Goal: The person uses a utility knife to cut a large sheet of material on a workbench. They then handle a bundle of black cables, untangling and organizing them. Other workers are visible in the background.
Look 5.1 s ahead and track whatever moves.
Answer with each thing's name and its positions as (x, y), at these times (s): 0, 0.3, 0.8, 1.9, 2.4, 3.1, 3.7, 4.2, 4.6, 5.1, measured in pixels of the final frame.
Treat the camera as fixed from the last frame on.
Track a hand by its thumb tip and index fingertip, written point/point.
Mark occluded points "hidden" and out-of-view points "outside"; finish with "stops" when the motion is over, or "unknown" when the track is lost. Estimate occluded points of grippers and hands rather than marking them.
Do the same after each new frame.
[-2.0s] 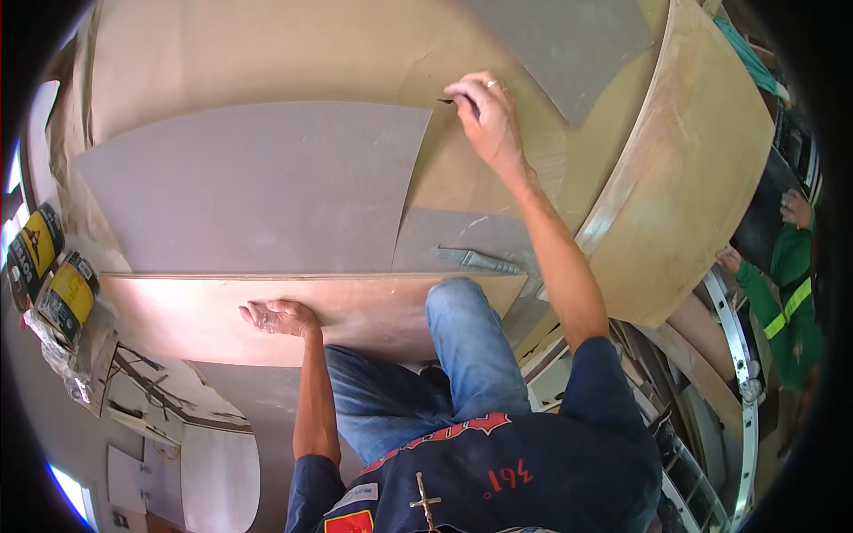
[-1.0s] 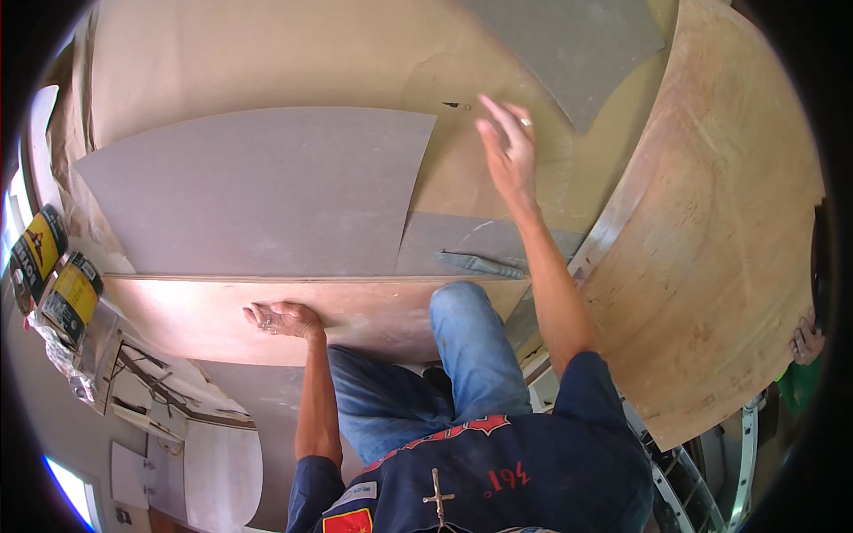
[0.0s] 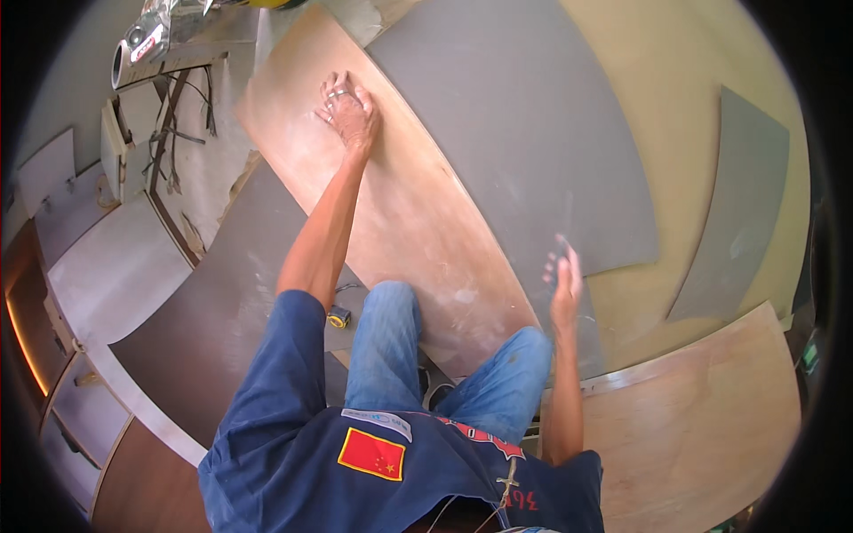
grey-blue utility knife: (564, 249) (413, 89) (383, 66) (390, 77) (403, 96) (542, 322) (411, 84) (380, 69) (425, 130) (523, 288)
left hand: (357, 92)/(344, 77) (369, 93)/(354, 73) (374, 98)/(357, 76) (373, 95)/(357, 74) (370, 92)/(350, 72) (353, 83)/(334, 67) (371, 94)/(355, 74) (374, 96)/(356, 74) (369, 90)/(348, 72) (358, 77)/(337, 62)
right hand: (564, 259)/(564, 239) (426, 108)/(438, 98) (401, 85)/(414, 77) (408, 99)/(420, 89) (418, 115)/(427, 100) (545, 333)/(550, 322) (421, 103)/(431, 93) (398, 87)/(410, 78) (441, 148)/(452, 142) (526, 296)/(535, 287)

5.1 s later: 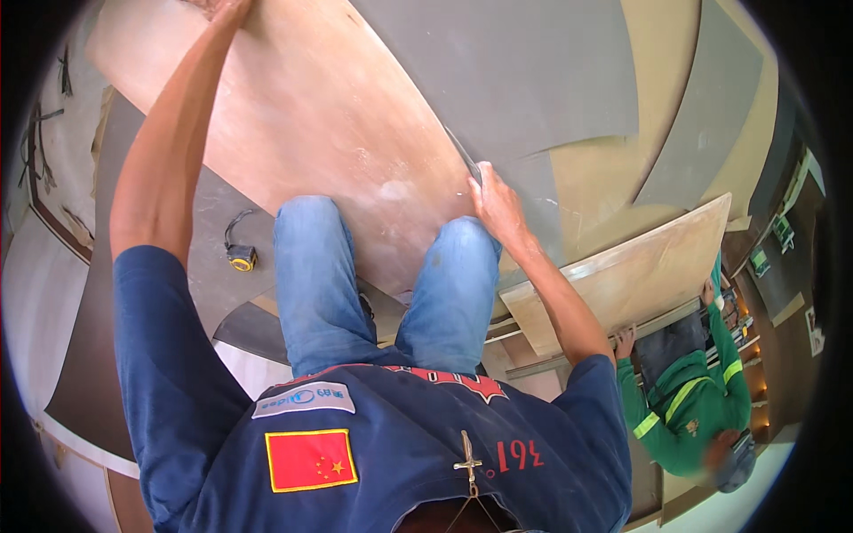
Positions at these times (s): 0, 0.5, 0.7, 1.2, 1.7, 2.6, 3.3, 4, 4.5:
grey-blue utility knife: (473, 169) (476, 213) (472, 208) (478, 203) (479, 203) outside outside outside outside
right hand: (472, 182)/(481, 169) (475, 224)/(479, 216) (470, 218)/(481, 212) (475, 213)/(487, 205) (473, 217)/(484, 207) outside outside outside outside

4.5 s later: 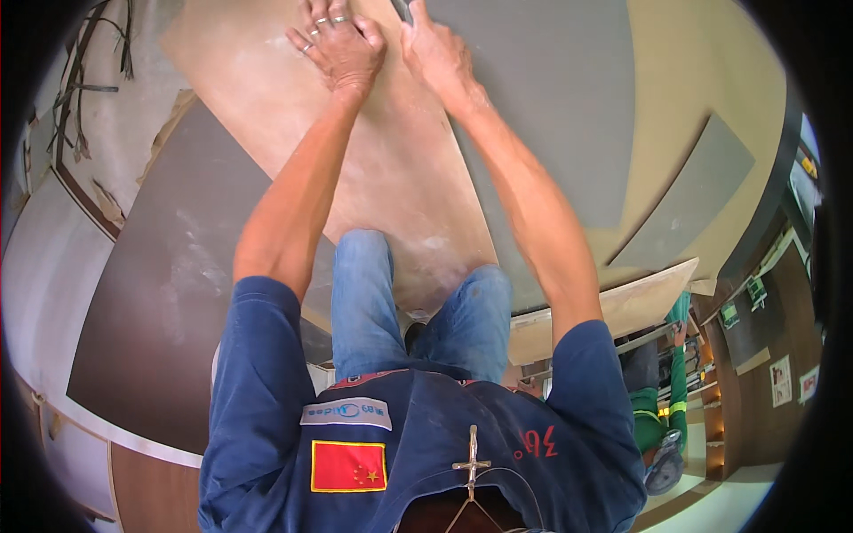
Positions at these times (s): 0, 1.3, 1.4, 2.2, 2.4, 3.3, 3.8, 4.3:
grey-blue utility knife: (404, 11) (483, 158) (475, 139) (408, 15) (428, 54) (426, 26) (406, 9) (439, 87)
right hand: (411, 32)/(421, 19) (484, 184)/(493, 169) (476, 159)/(485, 144) (411, 36)/(424, 29) (427, 63)/(439, 54) (424, 46)/(437, 37) (404, 22)/(418, 12) (439, 97)/(450, 89)

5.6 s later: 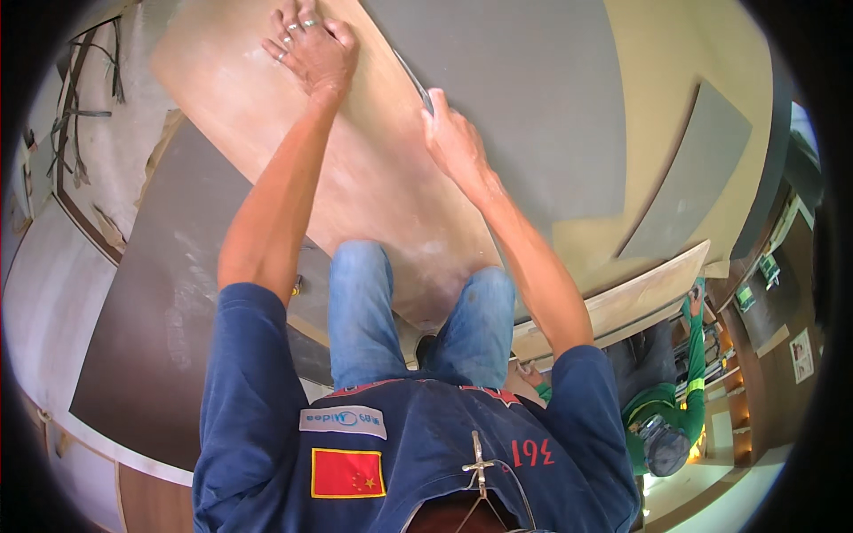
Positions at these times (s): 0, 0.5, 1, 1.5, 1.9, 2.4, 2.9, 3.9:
grey-blue utility knife: (424, 97) (478, 205) (499, 263) (467, 175) (375, 16) (432, 115) (503, 258) (379, 13)
right hand: (426, 116)/(435, 101) (477, 217)/(482, 201) (499, 272)/(503, 260) (467, 188)/(472, 169) (381, 34)/(394, 27) (438, 133)/(446, 119) (502, 267)/(507, 255) (382, 27)/(394, 15)

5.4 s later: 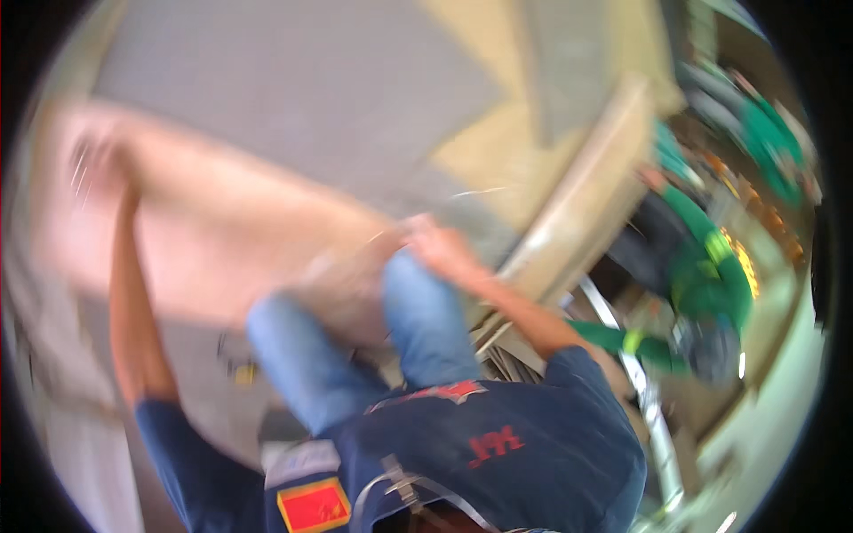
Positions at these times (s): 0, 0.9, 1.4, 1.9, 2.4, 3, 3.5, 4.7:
grey-blue utility knife: (404, 228) (236, 173) (125, 108) (128, 108) (165, 124) (347, 199) (452, 249) (443, 236)
large grey laminate sheet: (293, 87) (293, 87) (293, 87) (293, 87) (293, 87) (293, 87) (293, 87) (263, 66)
left hand: (109, 133)/(92, 127) (115, 158)/(95, 153) (122, 152)/(99, 144) (122, 149)/(99, 141) (120, 149)/(99, 141) (107, 148)/(91, 146) (106, 148)/(88, 141) (130, 129)/(100, 141)
right hand: (408, 244)/(408, 229) (242, 188)/(250, 163) (134, 117)/(146, 100) (138, 122)/(147, 106) (182, 135)/(190, 121) (359, 209)/(361, 195) (458, 259)/(458, 246) (327, 15)/(353, 11)

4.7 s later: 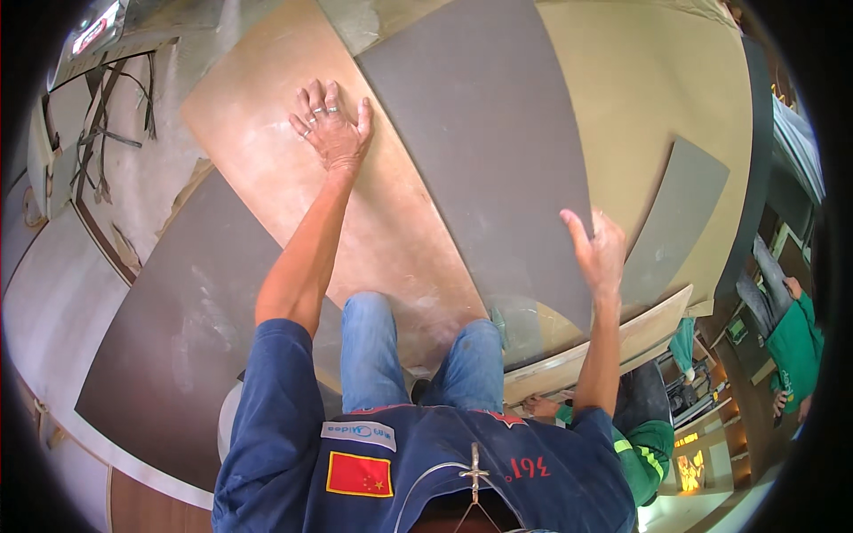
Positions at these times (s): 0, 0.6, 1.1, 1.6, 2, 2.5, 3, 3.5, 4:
large grey laminate sheet: (486, 153) (431, 184) (439, 188) (653, 198) (659, 209) stops
left hand: (366, 102)/(333, 84) (346, 106)/(325, 85) (330, 106)/(304, 90) (336, 97)/(305, 84) (336, 89)/(308, 76) (324, 93)/(298, 79) (332, 76)/(303, 58) (413, 232)/(416, 208) (405, 301)/(409, 280)
right hand: (568, 211)/(577, 213) (514, 274)/(529, 274) (546, 287)/(560, 277) (705, 285)/(705, 276) (702, 268)/(716, 272) (623, 238)/(645, 232) (517, 321)/(535, 305) (461, 341)/(487, 325) (458, 340)/(483, 325)

